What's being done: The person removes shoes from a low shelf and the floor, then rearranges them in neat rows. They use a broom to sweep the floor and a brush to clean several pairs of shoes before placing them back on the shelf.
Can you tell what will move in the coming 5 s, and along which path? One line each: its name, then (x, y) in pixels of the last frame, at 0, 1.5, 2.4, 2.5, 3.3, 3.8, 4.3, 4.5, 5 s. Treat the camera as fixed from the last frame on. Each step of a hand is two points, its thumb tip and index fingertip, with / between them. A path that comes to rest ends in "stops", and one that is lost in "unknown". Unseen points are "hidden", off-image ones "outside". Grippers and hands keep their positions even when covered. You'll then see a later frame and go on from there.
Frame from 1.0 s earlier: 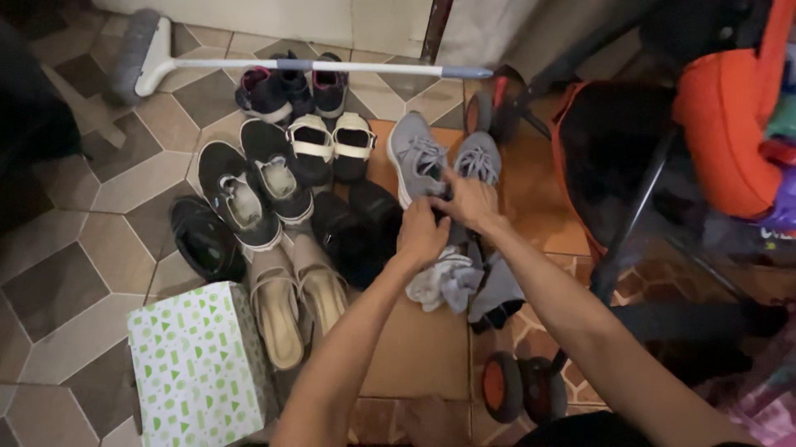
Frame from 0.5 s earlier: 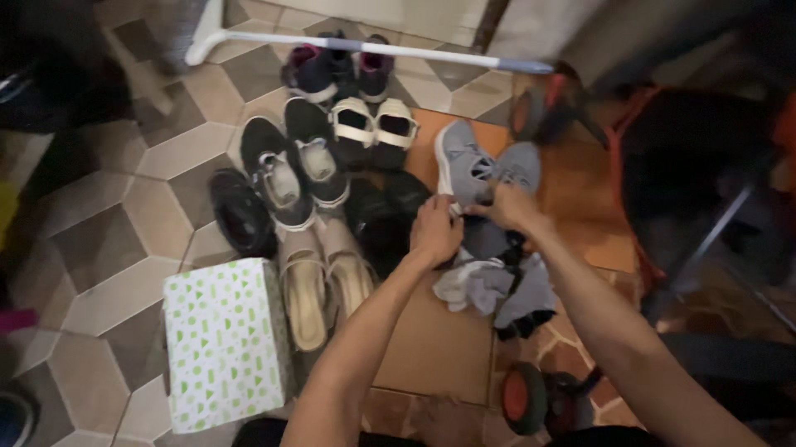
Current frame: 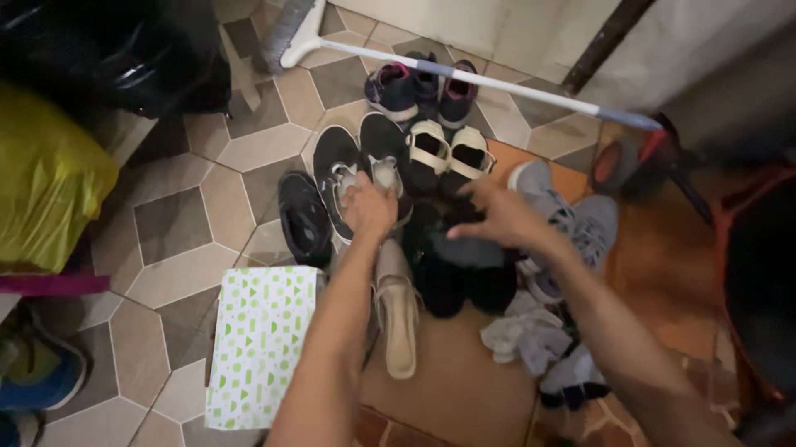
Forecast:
black canvas sneaker with white sole: (336, 174) (68, 287) outside (84, 437) (172, 379) (160, 399) outside outside outside
black canvas sneaker with white sole: (384, 164) (207, 267) (226, 400) (235, 396) (273, 336) (268, 352) stops
black brush with gray cloth: (470, 246) (273, 118) (43, 346) (125, 285) (213, 263) (191, 282) outside outside outside
left hand: (392, 192)/(361, 178) (147, 338)/(136, 341) outside outside (240, 391)/(234, 389) (156, 379)/(164, 389) outside outside outside
right hand: (449, 236)/(462, 190) (286, 157)/(258, 126) (143, 336)/(93, 347) (180, 306)/(126, 301) (242, 273)/(209, 260) (220, 287)/(188, 272) outside outside outside

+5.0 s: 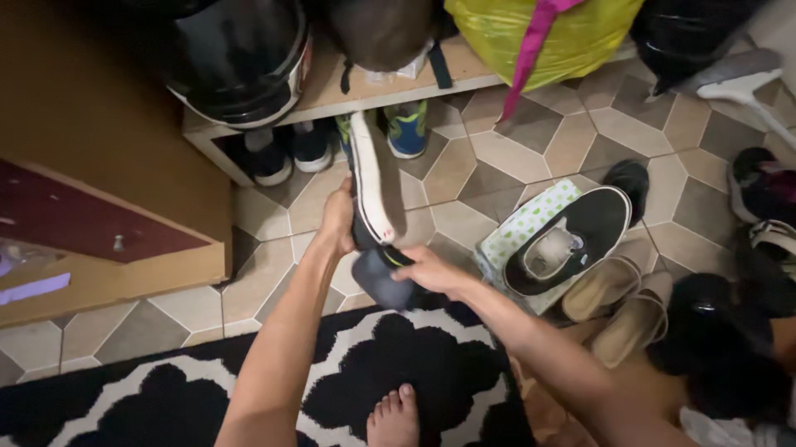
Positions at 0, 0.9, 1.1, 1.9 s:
black canvas sneaker with white sole: (367, 181) (381, 218) (386, 223) (386, 231)
black brush with gray cloth: (387, 276) (410, 268) (406, 275) (380, 291)
left hand: (352, 176)/(374, 185) (393, 253)/(392, 244) (405, 261)/(401, 252) (387, 163)/(372, 130)
right hand: (395, 273)/(385, 257) (409, 269)/(418, 247) (406, 283)/(412, 261) (389, 297)/(387, 278)

